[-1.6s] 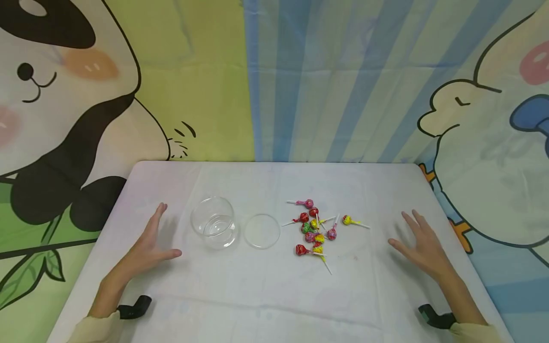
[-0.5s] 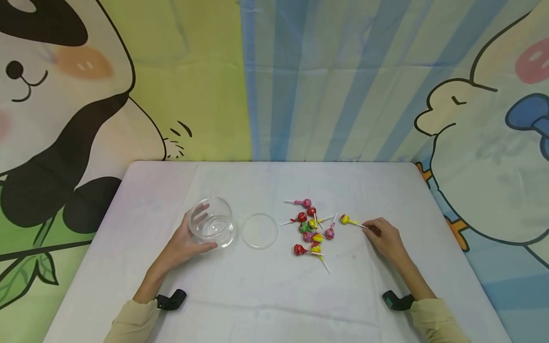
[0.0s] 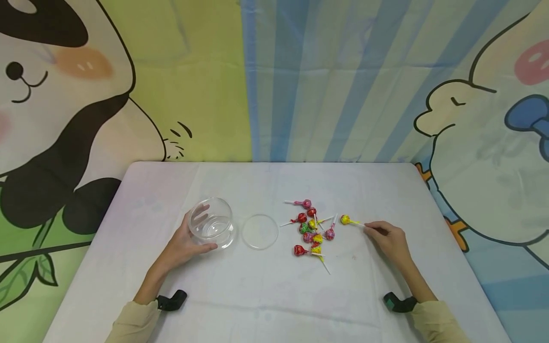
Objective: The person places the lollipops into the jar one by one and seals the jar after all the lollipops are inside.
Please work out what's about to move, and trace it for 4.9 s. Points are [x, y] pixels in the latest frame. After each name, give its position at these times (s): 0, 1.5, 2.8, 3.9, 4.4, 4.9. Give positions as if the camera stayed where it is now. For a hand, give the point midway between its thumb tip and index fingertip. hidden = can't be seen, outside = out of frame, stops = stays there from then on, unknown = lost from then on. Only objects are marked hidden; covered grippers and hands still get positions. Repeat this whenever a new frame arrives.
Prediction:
yellow lollipop: [347, 220] [336, 213] [301, 202] [235, 211] [216, 216] [211, 217]
right hand: [365, 229] [361, 222] [327, 210] [261, 212] [238, 213] [218, 211]

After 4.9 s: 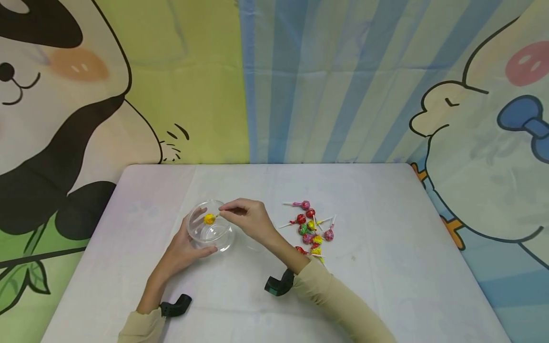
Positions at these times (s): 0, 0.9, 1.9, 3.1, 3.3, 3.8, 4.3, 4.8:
yellow lollipop: [210, 219] [196, 226] hidden [214, 235] stops
right hand: [217, 213] [190, 219] [187, 230] [225, 222] [249, 227] [321, 217] [334, 218] [337, 225]

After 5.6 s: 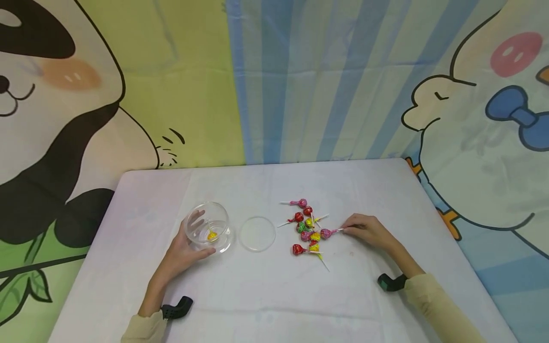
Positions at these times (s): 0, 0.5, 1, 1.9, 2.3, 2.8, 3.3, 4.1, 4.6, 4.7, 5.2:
pink lollipop: [326, 233] [330, 229] [331, 221] [320, 222] [302, 224] [283, 219] [246, 215] [207, 218] [198, 219] stops
right hand: [342, 231] [349, 226] [352, 222] [342, 229] [326, 228] [306, 223] [269, 217] [228, 217] [215, 217] [212, 216] [202, 217]

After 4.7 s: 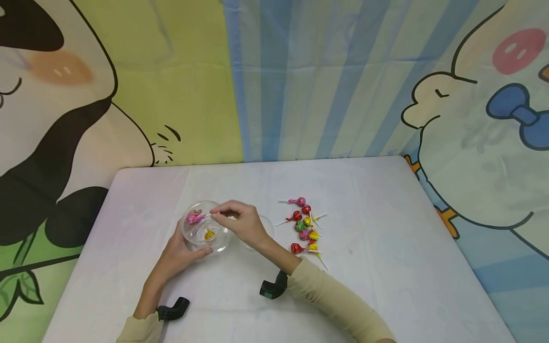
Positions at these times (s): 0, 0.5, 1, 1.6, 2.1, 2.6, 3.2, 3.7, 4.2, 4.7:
pink lollipop: [193, 218] [191, 220] [192, 230] [192, 234] [195, 238] stops
right hand: [209, 216] [198, 217] [189, 224] [182, 229] [181, 232] [182, 232] [230, 233] [302, 238] [322, 226] [323, 228]

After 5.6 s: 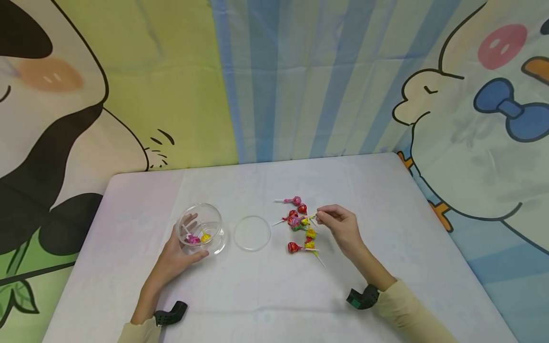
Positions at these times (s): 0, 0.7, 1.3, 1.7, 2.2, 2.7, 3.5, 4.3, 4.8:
pink and purple lollipop: [294, 222] [266, 213] [239, 207] [220, 211] [206, 217] [199, 224] [200, 234] [204, 244] [208, 245]
right hand: [316, 213] [293, 204] [266, 199] [245, 201] [225, 208] [207, 216] [197, 225] stops

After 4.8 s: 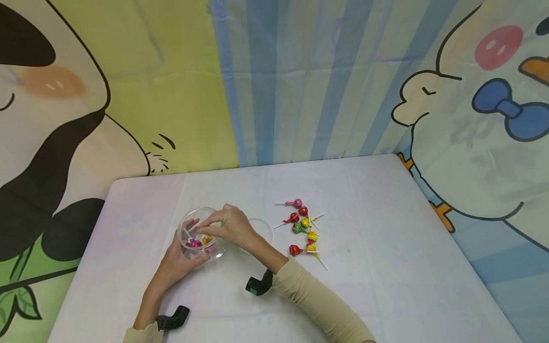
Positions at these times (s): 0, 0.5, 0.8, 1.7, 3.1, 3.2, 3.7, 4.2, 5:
yellow lollipop: [312, 248] [312, 248] [312, 248] [311, 248] [295, 226] [289, 229] [258, 230] [208, 230] [208, 240]
right hand: [197, 231] [244, 237] [285, 252] [324, 267] [315, 238] [310, 236] [275, 230] [221, 229] [205, 233]

